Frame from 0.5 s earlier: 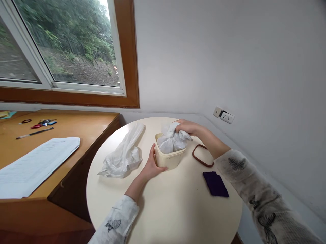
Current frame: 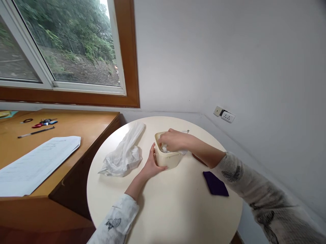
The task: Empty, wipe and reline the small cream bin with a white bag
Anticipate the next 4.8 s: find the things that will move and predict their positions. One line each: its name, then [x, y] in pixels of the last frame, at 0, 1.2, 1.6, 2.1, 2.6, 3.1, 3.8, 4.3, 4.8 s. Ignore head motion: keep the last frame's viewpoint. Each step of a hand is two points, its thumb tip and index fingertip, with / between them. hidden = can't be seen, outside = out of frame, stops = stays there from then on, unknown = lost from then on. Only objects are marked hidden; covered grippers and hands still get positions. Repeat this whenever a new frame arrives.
white plastic bag: [167, 147] [170, 142] [168, 146] [173, 145] [177, 146] [181, 144] [173, 137] [169, 138] [167, 139]
left hand: [168, 166]/[154, 142] [168, 167]/[153, 142] [168, 167]/[154, 143] [165, 170]/[153, 143] [163, 156]/[169, 154] [171, 145]/[167, 150] [169, 136]/[168, 138] [169, 133]/[167, 137] [167, 130]/[167, 132]
right hand: [170, 147]/[161, 147] [176, 135]/[174, 136] [167, 149]/[169, 148] [176, 137]/[172, 134] [178, 134]/[173, 134] [178, 130]/[176, 127] [187, 116]/[182, 111] [174, 131]/[175, 132] [172, 133]/[171, 136]

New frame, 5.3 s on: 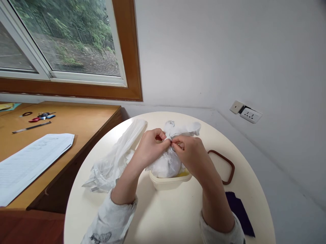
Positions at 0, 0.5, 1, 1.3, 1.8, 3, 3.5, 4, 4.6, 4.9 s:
left hand: [168, 140]/[166, 143] [169, 136]/[167, 140] [169, 139]/[170, 141] [168, 138]/[168, 141] [170, 138]/[167, 134] [169, 140]/[170, 139] [167, 141]/[168, 146] stops
right hand: [175, 143]/[174, 151] [173, 143]/[172, 149] [176, 147]/[181, 150] [177, 147]/[180, 150] [175, 147]/[176, 148] [174, 148]/[180, 153] [176, 148]/[172, 147] [179, 149]/[177, 150] [178, 150]/[177, 153] [180, 148]/[178, 148]

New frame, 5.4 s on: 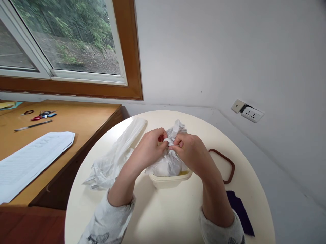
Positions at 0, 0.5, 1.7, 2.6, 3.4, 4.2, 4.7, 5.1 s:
left hand: [165, 141]/[167, 143] [168, 139]/[166, 140] [168, 138]/[168, 136] [169, 138]/[167, 137] [168, 135]/[166, 134] [166, 134]/[164, 136] stops
right hand: [173, 147]/[179, 150] [178, 144]/[180, 146] [173, 148]/[172, 145] [174, 145]/[175, 143] [172, 145]/[171, 137] [183, 139]/[174, 134] [182, 139]/[182, 141] [184, 137]/[181, 125]

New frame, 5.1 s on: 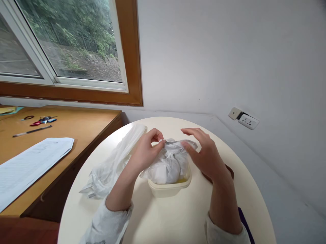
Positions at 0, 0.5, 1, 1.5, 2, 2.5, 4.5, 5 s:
white plastic bag: [169, 161] [170, 159] [171, 158] [172, 157] [175, 152] [176, 145] [188, 142] [186, 161]
left hand: [165, 141]/[162, 143] [165, 141]/[167, 138] [165, 138]/[165, 141] [167, 141]/[167, 142] [167, 144]/[168, 138] [167, 140]/[164, 141] [165, 146]/[153, 150] [171, 155]/[169, 128]
right hand: [182, 144]/[180, 132] [192, 141]/[188, 143] [197, 139]/[203, 145] [198, 133]/[208, 143] [200, 132]/[195, 128] [196, 131]/[201, 118] unknown

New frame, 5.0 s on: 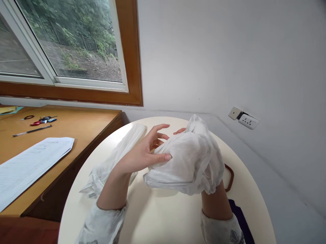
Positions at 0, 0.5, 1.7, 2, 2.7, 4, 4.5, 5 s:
white plastic bag: [186, 161] [180, 148] [173, 138] [176, 162] [180, 190] [157, 179] [151, 179] [157, 174]
left hand: [170, 155]/[169, 127] [157, 145]/[160, 148] [142, 129]/[139, 136] [138, 175]/[147, 156] [181, 159]/[176, 162] unknown

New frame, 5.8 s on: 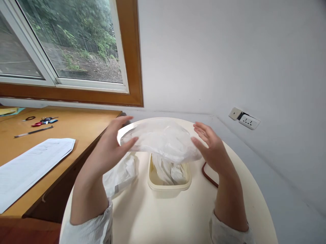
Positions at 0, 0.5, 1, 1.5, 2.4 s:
white plastic bag: [166, 146] [169, 152] [173, 156] [178, 185] [169, 184]
left hand: [138, 139]/[134, 117] [154, 151]/[154, 152] [155, 156]/[157, 144] [159, 220]/[157, 240] [146, 241]/[156, 226]
right hand: [193, 139]/[196, 123] [191, 146]/[179, 135] [204, 143]/[196, 128] [208, 191]/[195, 188] [197, 203]/[183, 187]

